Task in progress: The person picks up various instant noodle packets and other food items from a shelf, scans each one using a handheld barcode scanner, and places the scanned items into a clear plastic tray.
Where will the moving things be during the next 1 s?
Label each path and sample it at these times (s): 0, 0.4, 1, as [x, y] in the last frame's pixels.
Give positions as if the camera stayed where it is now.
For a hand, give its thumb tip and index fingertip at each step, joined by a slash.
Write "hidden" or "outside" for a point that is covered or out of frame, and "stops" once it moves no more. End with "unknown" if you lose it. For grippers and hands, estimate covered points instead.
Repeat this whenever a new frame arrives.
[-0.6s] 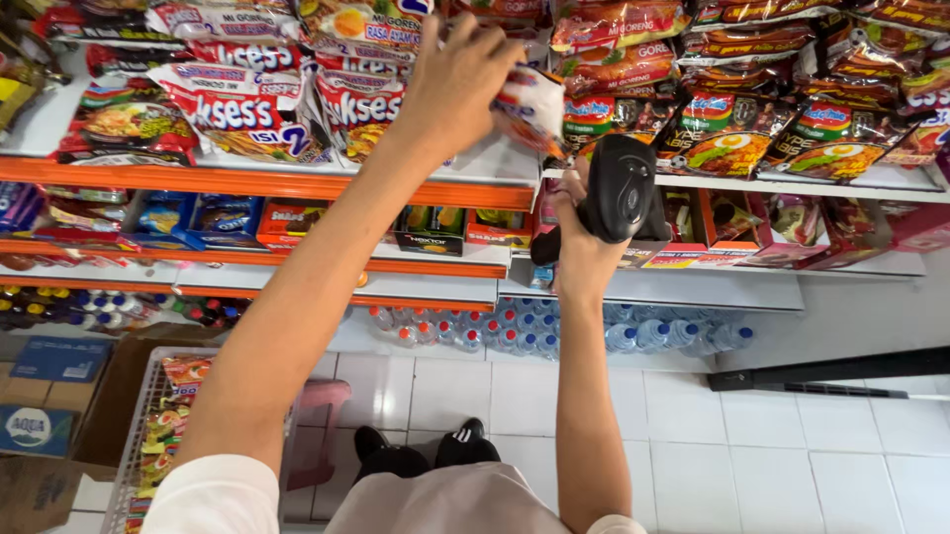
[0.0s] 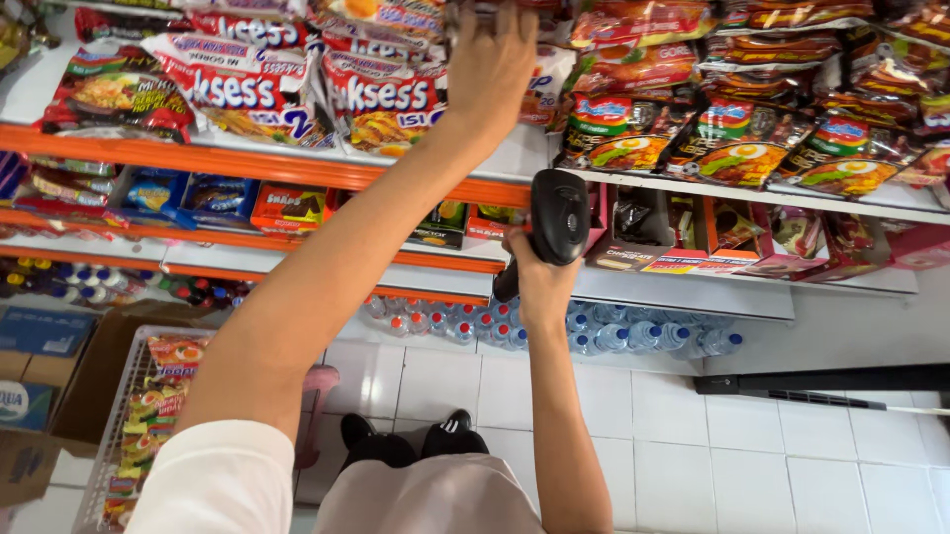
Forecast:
black handheld barcode scanner: [557, 220] [525, 241] [322, 346]
white and red instant noodle packet: [543, 83] [561, 73] hidden
left hand: [497, 69]/[514, 16] [548, 98]/[536, 71] [247, 389]/[242, 375]
right hand: [513, 230]/[526, 215] [482, 245]/[494, 229] [319, 369]/[327, 367]

